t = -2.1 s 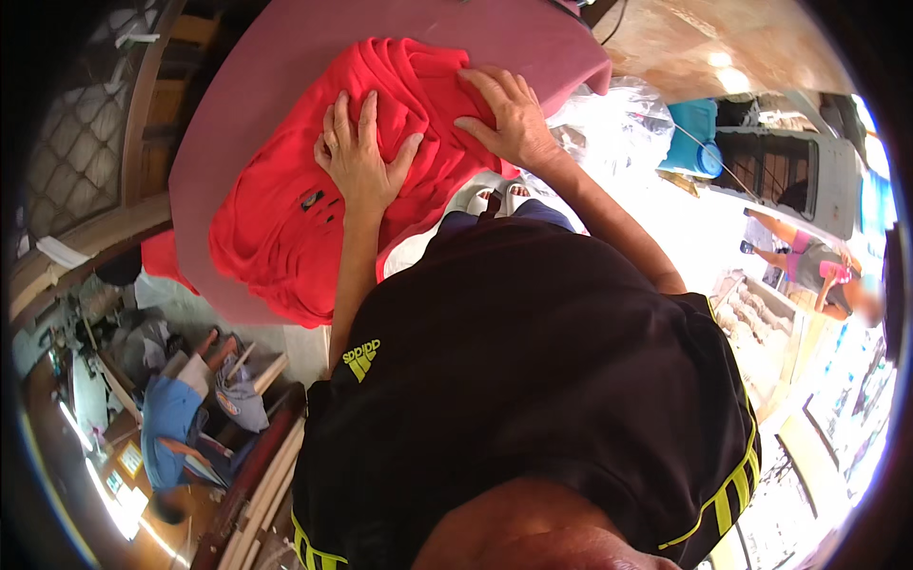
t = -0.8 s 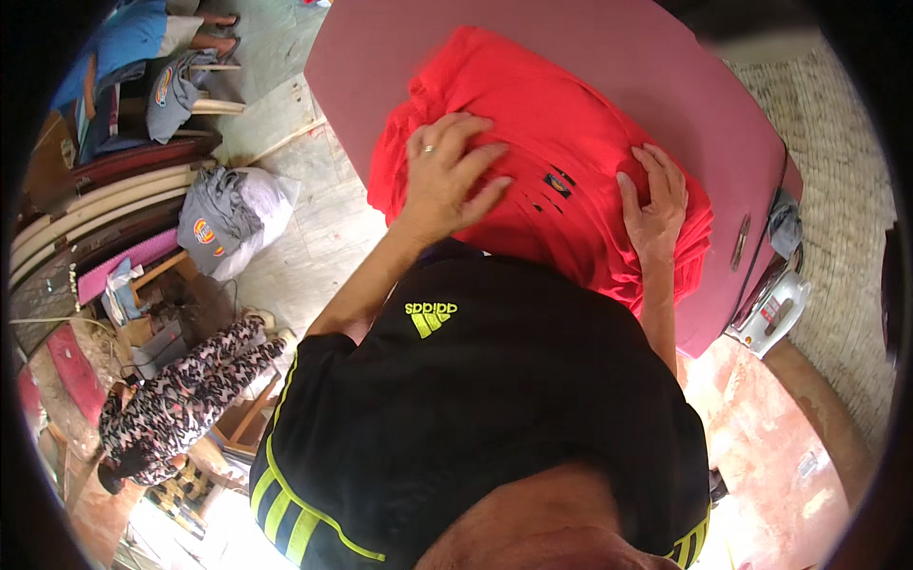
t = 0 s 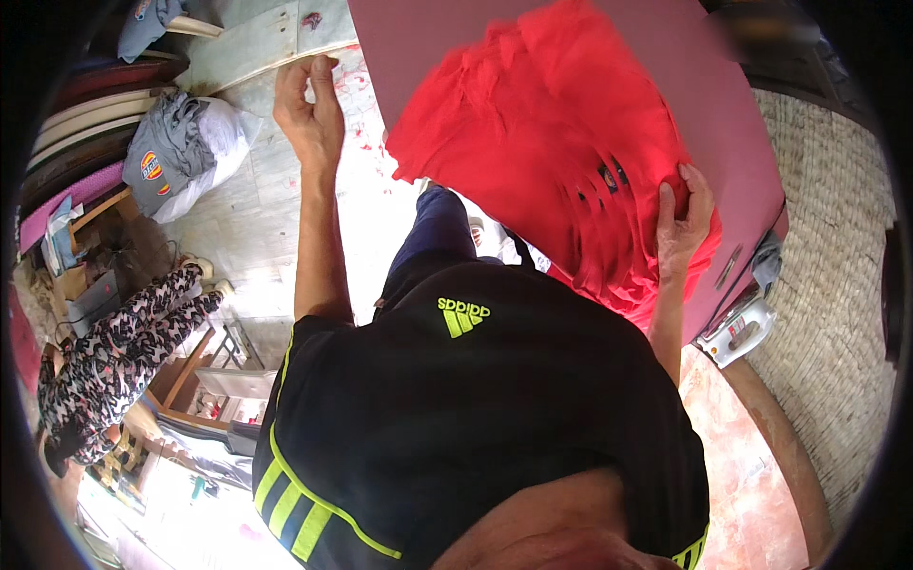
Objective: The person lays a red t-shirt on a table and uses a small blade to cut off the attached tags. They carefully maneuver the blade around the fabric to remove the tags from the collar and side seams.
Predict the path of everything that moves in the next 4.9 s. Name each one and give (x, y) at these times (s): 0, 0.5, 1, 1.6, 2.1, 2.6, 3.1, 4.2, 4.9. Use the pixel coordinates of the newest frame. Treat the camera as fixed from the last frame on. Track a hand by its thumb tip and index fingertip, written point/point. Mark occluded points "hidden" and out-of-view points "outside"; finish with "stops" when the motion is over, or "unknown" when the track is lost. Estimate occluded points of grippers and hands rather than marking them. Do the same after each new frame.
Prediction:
stack of red t-shirts: (556, 157) (567, 160) (559, 148) (553, 158) (543, 154) (543, 163) (556, 158) (551, 165) (586, 183)
left hand: (339, 64)/(333, 65) (488, 55)/(485, 46) (483, 41)/(462, 36) (328, 32)/(318, 12) (402, 121)/(384, 145) (392, 121)/(378, 115) (347, 128)/(323, 115) (364, 129)/(368, 121) (457, 92)/(443, 58)
right hand: (666, 184)/(682, 168) (669, 183)/(683, 169) (669, 187)/(683, 171) (669, 192)/(681, 174) (670, 189)/(684, 174) (673, 182)/(684, 167) (670, 181)/(683, 165) (671, 179)/(685, 165) (648, 291)/(664, 278)

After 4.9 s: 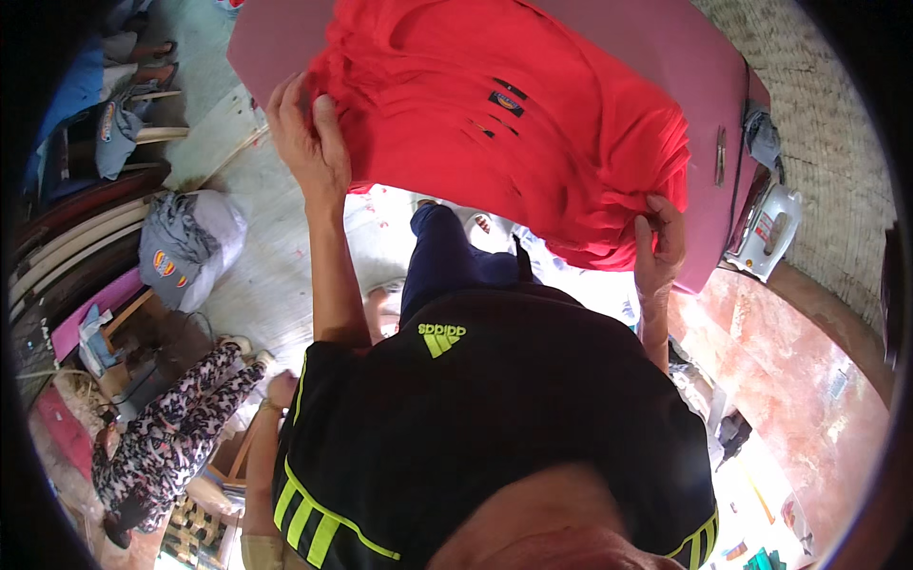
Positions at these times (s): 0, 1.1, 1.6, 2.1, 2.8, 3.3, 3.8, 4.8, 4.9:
stack of red t-shirts: (499, 121) (496, 101) (499, 89) (500, 131) (509, 138) (533, 213) (538, 345) (421, 326) (433, 314)
left hand: (336, 96)/(313, 75) (409, 93)/(412, 63) (420, 126)/(431, 104) (326, 139)/(291, 88) (365, 151)/(357, 98) (315, 97)/(323, 29) (565, 190)/(599, 162) (467, 226)/(477, 205) (453, 221)/(459, 198)
right hand: (640, 218)/(651, 196) (428, 60)/(434, 33) (484, 109)/(486, 84) (601, 264)/(641, 282) (562, 244)/(584, 227) (601, 354)/(624, 298) (501, 448)/(518, 413) (406, 373)/(414, 372) (398, 377)/(406, 373)

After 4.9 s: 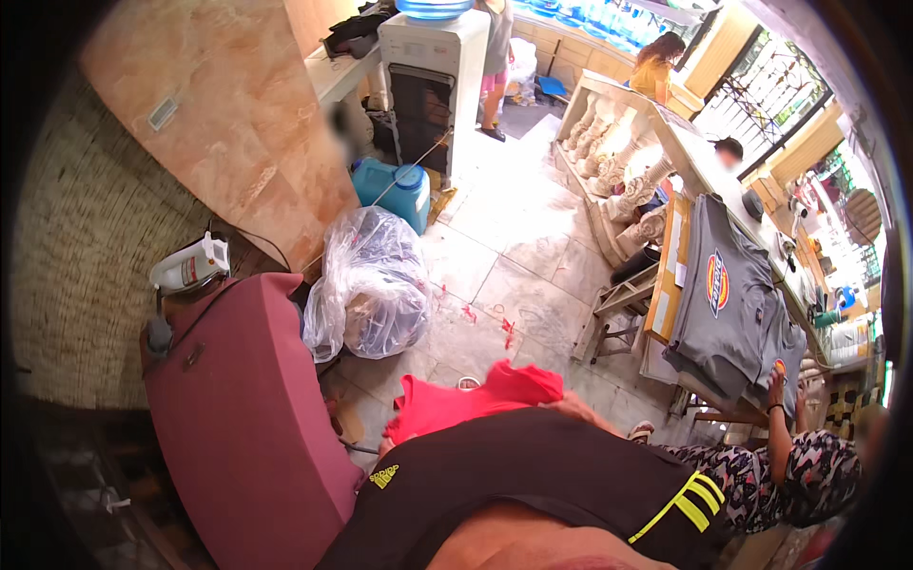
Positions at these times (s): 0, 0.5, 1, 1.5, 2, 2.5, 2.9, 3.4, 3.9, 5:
stack of red t-shirts: (471, 399) (420, 248) (459, 400) (355, 362) (245, 358) (210, 398) (223, 434) (227, 486) (224, 452) (232, 465)
left hand: (398, 427)/(384, 429) (242, 265)/(229, 254) (397, 427)/(385, 425) (244, 502)/(245, 467) (178, 473)/(173, 471) (161, 535)/(157, 534) outside outside outside (235, 555)/(226, 520)
right hand: (534, 402)/(530, 391) (587, 206)/(582, 189) (524, 366)/(523, 361) (550, 169)/(519, 157) (245, 139)/(250, 111) (193, 164)/(194, 140) (174, 201)/(170, 179) (181, 248)/(169, 224) (224, 253)/(210, 230) (239, 510)/(224, 515)

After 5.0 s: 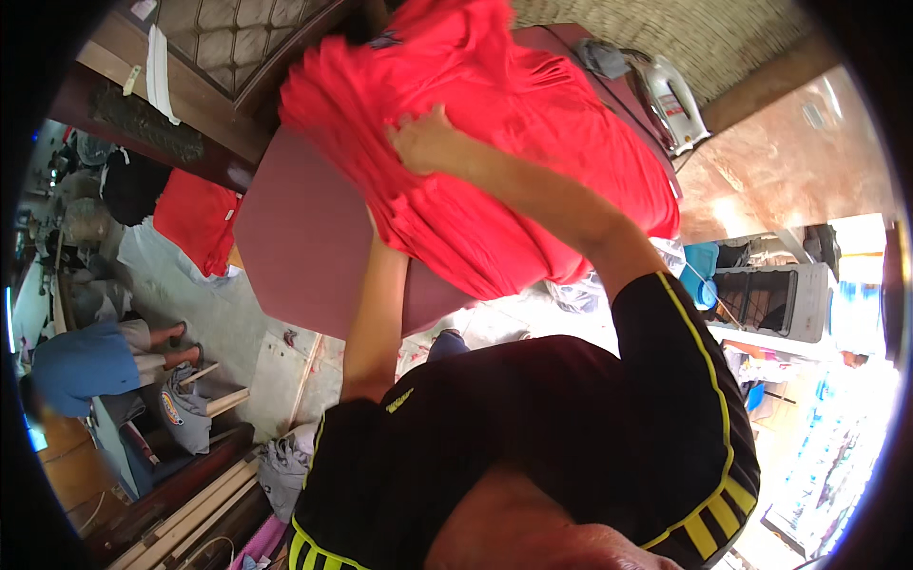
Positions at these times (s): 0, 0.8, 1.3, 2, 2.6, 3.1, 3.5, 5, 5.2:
stack of red t-shirts: (492, 157) (459, 170) (471, 166) (444, 161) (454, 190) (460, 187) (472, 199) (469, 230) (470, 219)
left hand: (364, 153)/(404, 138) (353, 219)/(338, 213) (345, 250)/(320, 227) (344, 274)/(326, 254) (336, 268)/(313, 266) (334, 260)/(308, 254) (358, 224)/(349, 221) (298, 128)/(271, 130) (313, 156)/(281, 152)
right hand: (417, 155)/(398, 132) (567, 103)/(565, 82) (580, 103)/(583, 84) (477, 26)/(473, 25) (571, 30)/(568, 7) (582, 139)/(599, 110) (555, 116)/(561, 90) (490, 26)/(494, 13) (506, 44)/(516, 23)

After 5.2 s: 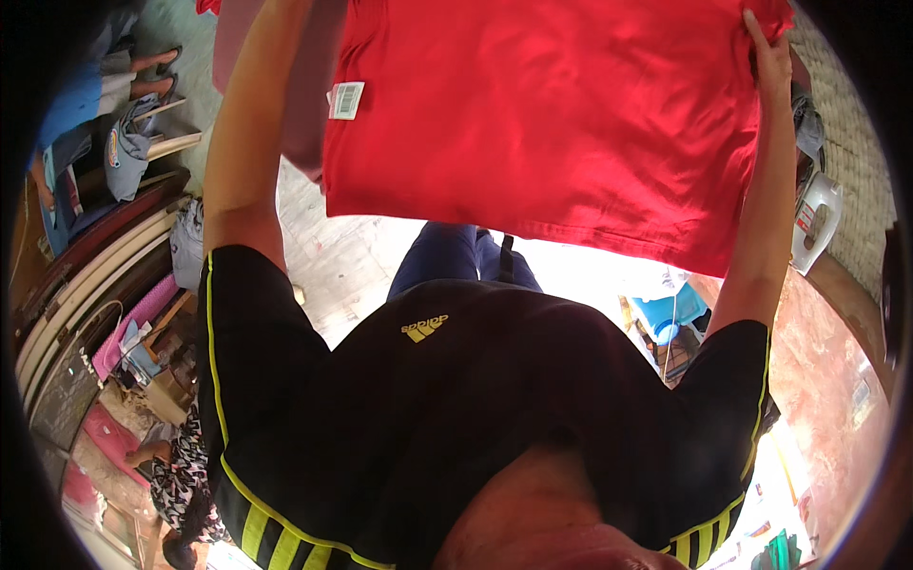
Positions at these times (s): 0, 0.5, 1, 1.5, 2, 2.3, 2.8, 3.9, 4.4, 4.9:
stack of red t-shirts: (549, 107) (568, 124) (577, 81) (577, 81) (569, 112) (587, 101) (575, 96) (570, 63) (563, 68) (560, 74)
small metal thread snips: (766, 136) (766, 136) (766, 136) (791, 159) (559, 121) (453, 194) (452, 164) (413, 12) (401, 11) (401, 18)
left hand: outside (397, 59)/(379, 13) (420, 119)/(421, 79) (344, 163)/(337, 139) (388, 205)/(390, 189) (373, 180)/(381, 169) (367, 178)/(380, 170) (400, 66)/(372, 60) (378, 54)/(367, 51) (380, 55)/(372, 50)
right hand: (743, 11)/(766, 12) (753, 118)/(786, 112) (753, 129)/(778, 122) (776, 140)/(779, 132) (554, 120)/(552, 109) (450, 202)/(459, 172) (434, 181)/(432, 167) (405, 14)/(396, 11) (404, 25)/(400, 8) (418, 27)/(405, 11)

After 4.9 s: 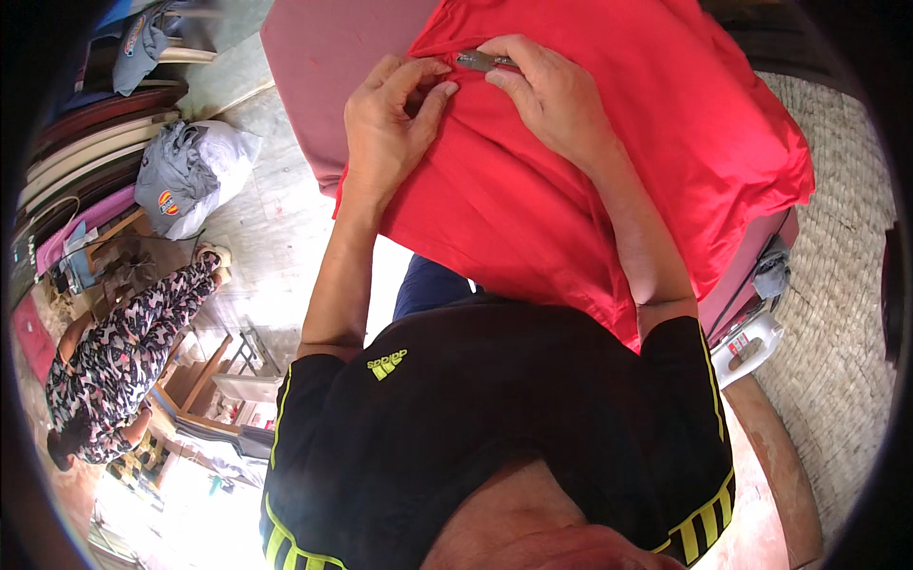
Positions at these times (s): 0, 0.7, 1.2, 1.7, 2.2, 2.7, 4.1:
stack of red t-shirts: (578, 157) (575, 166) (577, 162) (585, 164) (578, 170) (579, 174) (588, 172)
left hand: (444, 79)/(439, 70) (426, 65)/(421, 62) (449, 80)/(445, 67) (435, 68)/(427, 62) (455, 84)/(433, 73) (459, 78)/(445, 74) (451, 67)/(445, 68)
right hand: (491, 72)/(489, 51) (487, 80)/(477, 59) (496, 68)/(488, 51) (493, 81)/(485, 63) (488, 78)/(478, 57) (491, 79)/(482, 55) (502, 82)/(501, 69)

